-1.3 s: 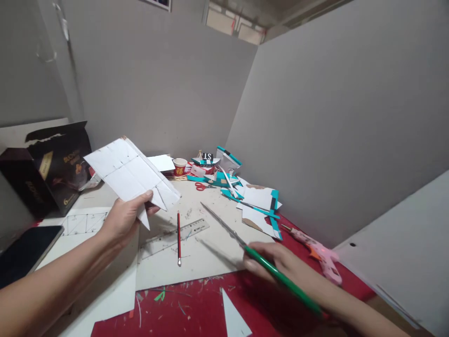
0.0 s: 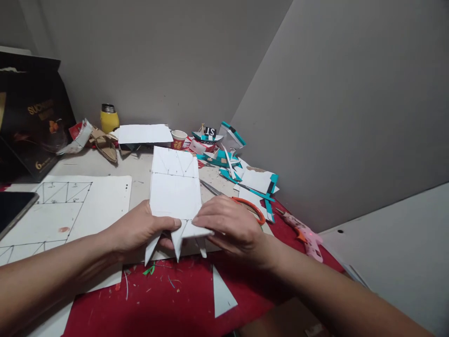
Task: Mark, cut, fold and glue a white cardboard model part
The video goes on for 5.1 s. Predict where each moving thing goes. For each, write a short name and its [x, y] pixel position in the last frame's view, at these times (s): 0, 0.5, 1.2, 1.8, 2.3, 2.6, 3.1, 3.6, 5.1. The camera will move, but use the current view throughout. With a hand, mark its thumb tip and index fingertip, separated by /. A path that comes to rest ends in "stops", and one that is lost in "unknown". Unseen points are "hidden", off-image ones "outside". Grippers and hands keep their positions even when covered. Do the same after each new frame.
white marked cardboard piece: [175, 197] [164, 187] [165, 179] [158, 173] [168, 179] [176, 174] [183, 147] [176, 154] [172, 162]
white triangular cardboard offcut: [222, 295] [222, 295] [225, 313] hidden hidden hidden hidden hidden hidden
white triangular cardboard offcut with dark back: [196, 230] [233, 209] [217, 289] hidden hidden hidden hidden hidden hidden
left hand: [188, 226]/[187, 217] [178, 209]/[178, 201] [174, 199]/[172, 198] [164, 184]/[162, 200] [171, 193]/[165, 209] [160, 174]/[165, 190] [172, 182]/[180, 184] [153, 162]/[158, 177] [180, 202]/[180, 199]
right hand: [204, 228]/[193, 226] [231, 218]/[228, 216] [240, 312]/[212, 288] [239, 220]/[230, 220] [220, 177]/[212, 176] [192, 179]/[191, 187] [182, 165]/[175, 168] [227, 172]/[212, 171] [192, 198]/[182, 200]

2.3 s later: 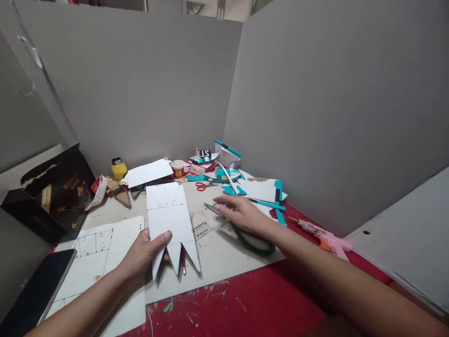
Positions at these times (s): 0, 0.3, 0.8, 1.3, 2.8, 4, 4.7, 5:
white marked cardboard piece: [170, 222] [175, 216] [174, 197] [170, 203] [170, 207] [150, 199] [113, 163] [127, 139]
large green and orange scissors: [240, 229] [240, 229] [240, 229] [240, 229] [240, 229] [236, 224] [242, 222] [216, 227]
left hand: [174, 234]/[172, 249] [162, 221]/[169, 232] [170, 228]/[179, 225] [154, 214]/[160, 225] [181, 243]/[183, 238] [169, 230]/[169, 227] [149, 202]/[149, 201] [163, 179]/[161, 176]
right hand: [216, 207]/[212, 205] [187, 219]/[190, 225] [172, 216]/[171, 215] [210, 212]/[202, 210] [190, 238]/[185, 238] [247, 230]/[241, 224] [243, 238]/[239, 226] [225, 260]/[211, 234]

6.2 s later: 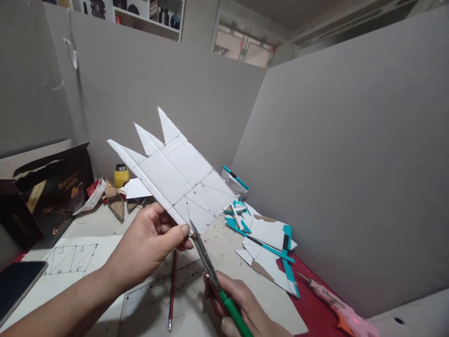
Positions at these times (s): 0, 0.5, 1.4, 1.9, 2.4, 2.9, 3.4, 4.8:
white marked cardboard piece: [173, 173] [178, 176] [178, 178] [178, 177] [178, 177] [169, 177] [179, 186] [179, 192]
left hand: [192, 225]/[191, 222] [193, 226]/[192, 223] [194, 227]/[193, 219] [196, 230]/[196, 219] [196, 229]/[196, 219] [190, 218]/[189, 230] [197, 227]/[197, 239] [191, 220]/[192, 244]
right hand: [218, 325]/[209, 304] [224, 331]/[207, 306] [215, 314]/[216, 311] [217, 318]/[215, 313] [216, 320]/[215, 316] [215, 322]/[208, 310] [218, 322]/[210, 315] [219, 322]/[218, 320]

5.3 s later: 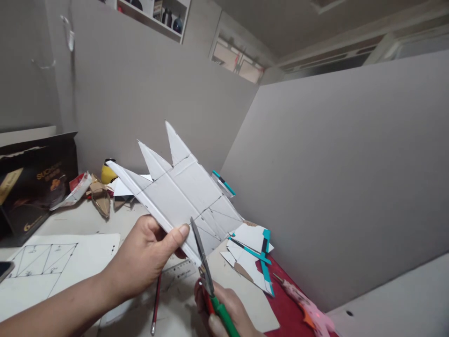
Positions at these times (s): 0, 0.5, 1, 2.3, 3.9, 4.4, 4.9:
white marked cardboard piece: [181, 195] [180, 196] [163, 174] [186, 193] [184, 181] stops
large green and orange scissors: [208, 281] [208, 282] [202, 284] [265, 254] hidden [207, 280] [207, 281]
left hand: [192, 227]/[190, 251] [192, 227]/[193, 251] [176, 206]/[177, 224] [200, 244]/[195, 246] [194, 230]/[183, 229] [194, 232]/[185, 231] [194, 232]/[185, 235]
right hand: [209, 318]/[203, 315] [208, 319]/[209, 319] [204, 328]/[193, 306] [237, 258]/[224, 257] unknown

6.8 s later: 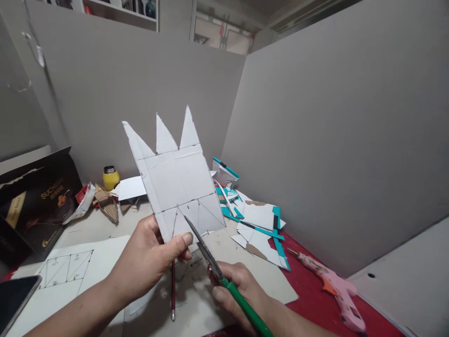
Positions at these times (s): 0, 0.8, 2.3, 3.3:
white marked cardboard piece: [177, 180] [181, 183] [178, 194] [146, 175]
large green and orange scissors: [216, 270] [220, 268] [219, 272] [242, 254]
left hand: [196, 233]/[188, 245] [192, 226]/[197, 232] [177, 216]/[181, 231] [155, 192]/[163, 193]
right hand: [211, 293]/[220, 297] [218, 293]/[207, 289] [219, 308]/[226, 304] [217, 273]/[220, 267]

